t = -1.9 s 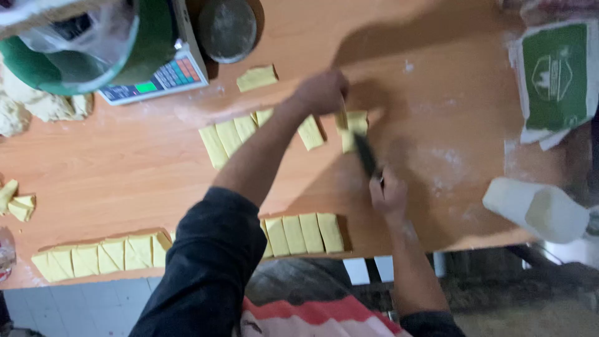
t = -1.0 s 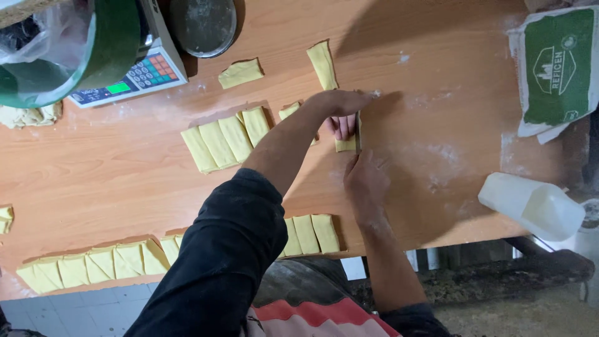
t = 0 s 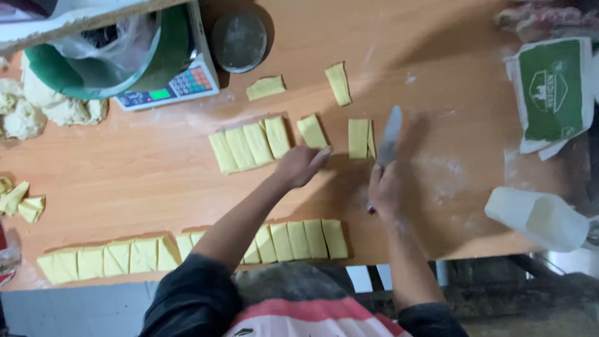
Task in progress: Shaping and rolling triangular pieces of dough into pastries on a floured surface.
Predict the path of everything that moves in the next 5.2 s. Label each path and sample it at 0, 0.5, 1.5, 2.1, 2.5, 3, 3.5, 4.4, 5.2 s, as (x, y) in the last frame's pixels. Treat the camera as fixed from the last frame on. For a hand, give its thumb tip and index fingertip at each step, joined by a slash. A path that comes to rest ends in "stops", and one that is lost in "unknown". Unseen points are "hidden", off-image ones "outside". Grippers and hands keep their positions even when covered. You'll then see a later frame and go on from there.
kitchen knife: (386, 154) (411, 149) (410, 137) stops
thin dough sliver: (372, 140) (372, 140) (341, 79) (320, 78) stops
rectangular dough piece: (312, 132) (312, 132) (312, 132) (320, 145) (355, 127) stops
rectangular dough piece: (277, 137) (277, 137) (277, 137) (277, 137) (277, 137) (277, 137) (291, 148) (326, 147) (326, 147)
small pointed dough scrap: hidden hidden hidden hidden hidden hidden hidden (273, 112) (341, 50)
left hand: (329, 150)/(318, 165) (272, 214)/(278, 221) (280, 206)/(283, 211) (271, 199)/(277, 203) (286, 208)/(290, 210) (278, 211)/(282, 211) (256, 214)/(261, 211) (248, 226)/(254, 223) (223, 156)/(203, 148)
right hand: (376, 166)/(382, 169) (378, 161)/(395, 149) (338, 92)/(340, 79) (317, 143)/(327, 127) (357, 152)/(353, 138) (295, 150)/(293, 127) (296, 152)/(292, 130) (255, 127)/(252, 105) (267, 135)/(273, 119)

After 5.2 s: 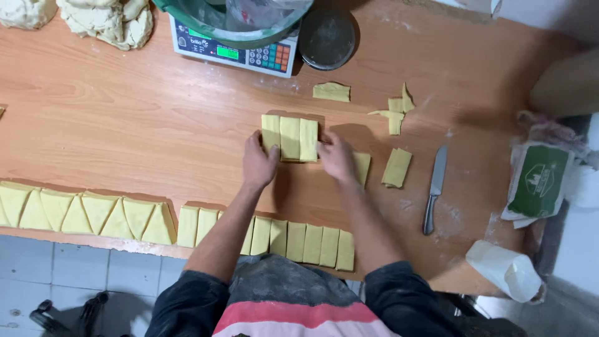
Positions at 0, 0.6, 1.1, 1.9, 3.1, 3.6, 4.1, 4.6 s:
rectangular dough piece: (361, 168) (361, 168) (361, 168) (361, 168) (361, 168) (361, 168) (362, 180) (355, 180)
short block of dough rectangles: (289, 138) (309, 161) (316, 169) (318, 162) (310, 167) stops
rectangular dough piece: hidden hidden hidden hidden (337, 185) (337, 169) (338, 176) (338, 176)
left hand: (272, 145)/(256, 128) (296, 166)/(287, 157) (302, 174)/(285, 146) (342, 166)/(355, 148) (311, 213)/(318, 199) (301, 181)/(303, 162) (294, 180)/(291, 162) (293, 185)/(291, 168)
right hand: (318, 143)/(326, 132) (326, 172)/(339, 164) (330, 190)/(346, 172) (329, 198)/(337, 187) (339, 181)/(341, 170) (338, 171)/(347, 158) (352, 188)/(376, 174) (381, 179)/(386, 178)

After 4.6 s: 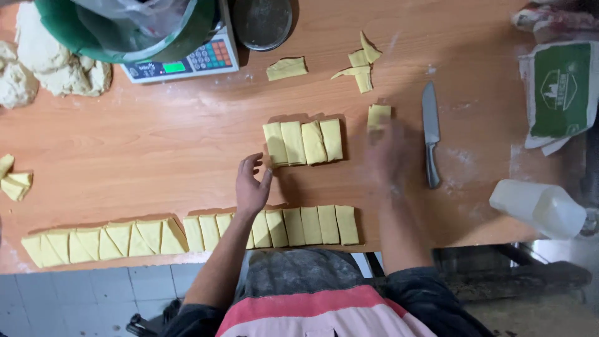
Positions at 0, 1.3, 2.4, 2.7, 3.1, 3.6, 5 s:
rectangular dough piece: (379, 122) (344, 151) stops
rectangular dough piece: (379, 120) (344, 149) stops
short block of dough rectangles: (285, 143) (285, 143) (285, 143) (285, 143) (285, 143) (285, 143) (271, 147)
row of dough rectangles: (223, 231) (223, 231) (228, 238) (225, 247) (221, 250) (221, 238) (196, 115)
left hand: (269, 170)/(261, 154) (197, 235)/(184, 218) (220, 231)/(216, 213) (222, 248)/(220, 223) (220, 251)/(224, 227) (221, 233)/(217, 218) (201, 135)/(194, 116)
right hand: (360, 131)/(368, 128) (263, 219)/(261, 201) (234, 248)/(243, 223) (226, 255)/(228, 229) (221, 258)/(216, 232) (211, 238)/(215, 220) (242, 147)/(251, 128)

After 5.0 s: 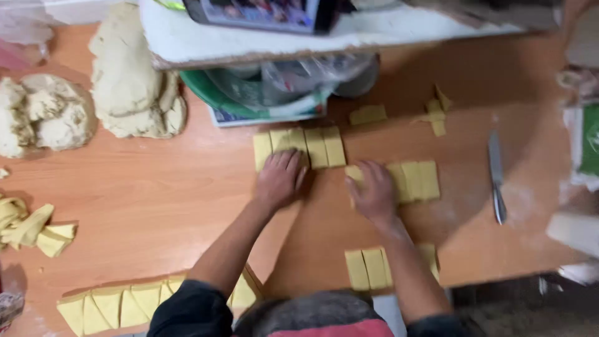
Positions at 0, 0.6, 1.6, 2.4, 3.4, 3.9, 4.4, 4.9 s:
short block of dough rectangles: (367, 178) (371, 190) stops
row of dough rectangles: (388, 267) (392, 258) (398, 270) (330, 231) (306, 197) stops
left hand: (306, 167)/(299, 149) (355, 269)/(347, 258) (381, 273)/(371, 257) (309, 241)/(306, 225) (291, 203)/(269, 197) (313, 258)/(298, 240) (321, 288)/(308, 269) (292, 322)/(280, 298)
right hand: (349, 178)/(358, 160) (418, 257)/(424, 258) (410, 271)/(410, 257) (349, 237)/(346, 217) (328, 206)/(343, 192) (348, 261)/(351, 245) (347, 255)/(346, 252) (353, 258)/(354, 253)

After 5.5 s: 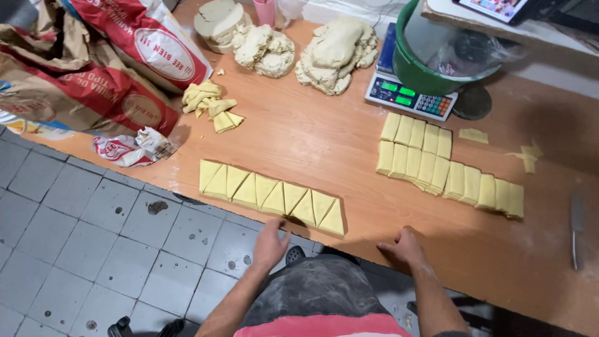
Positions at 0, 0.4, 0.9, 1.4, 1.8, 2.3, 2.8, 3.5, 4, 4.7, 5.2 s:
pile of yellow dough trimmings: (210, 104) (210, 104) (210, 104) (210, 104) (210, 104) (210, 104) (210, 104) (221, 92) (232, 101) (271, 109) (275, 107)
left hand: (289, 233)/(282, 221) (288, 226)/(275, 194) (288, 207)/(295, 183) (299, 199)/(311, 181) (302, 197)/(315, 179) (302, 201)/(320, 179) (304, 220)/(321, 175) (233, 103)/(214, 84) (242, 113)/(223, 85) (207, 127)/(206, 124) (257, 99)/(256, 91)
right hand: (380, 245)/(399, 240) (383, 246)/(398, 236) (384, 243)/(398, 234) (382, 234)/(398, 227) (380, 239)/(396, 231) (383, 243)/(397, 231) (344, 189)/(346, 169) (333, 181)/(351, 161) (318, 174)/(340, 155) stops

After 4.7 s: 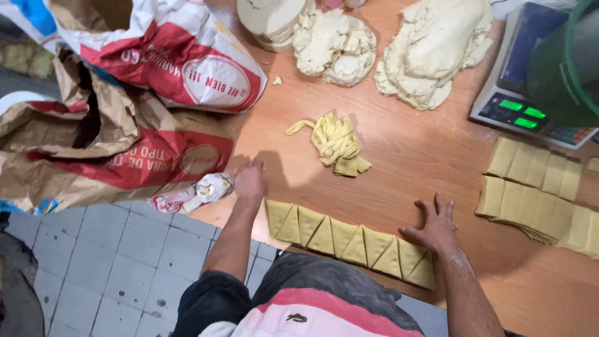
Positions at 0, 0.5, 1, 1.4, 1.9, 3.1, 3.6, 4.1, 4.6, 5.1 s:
pile of yellow dough trimmings: (335, 143) (342, 143) (339, 142) (339, 142) (339, 142) (348, 146) (385, 172) (441, 153) (470, 153) (470, 153)
left hand: (261, 171)/(260, 166) (322, 139)/(320, 127) (310, 141)/(308, 136) (282, 90)/(284, 75) (277, 69)/(275, 68) (341, 142)/(333, 114) (379, 191)/(378, 155) (433, 161)/(421, 135) (396, 180)/(395, 152) (331, 246)/(320, 221)
right hand: (401, 231)/(419, 201) (405, 231)/(421, 202) (405, 232)/(421, 202) (406, 228)/(424, 199) (407, 223)/(423, 198) (409, 232)/(426, 214) (408, 241)/(427, 224) (409, 243)/(425, 225) (419, 248)/(428, 222) (418, 233)/(424, 210)

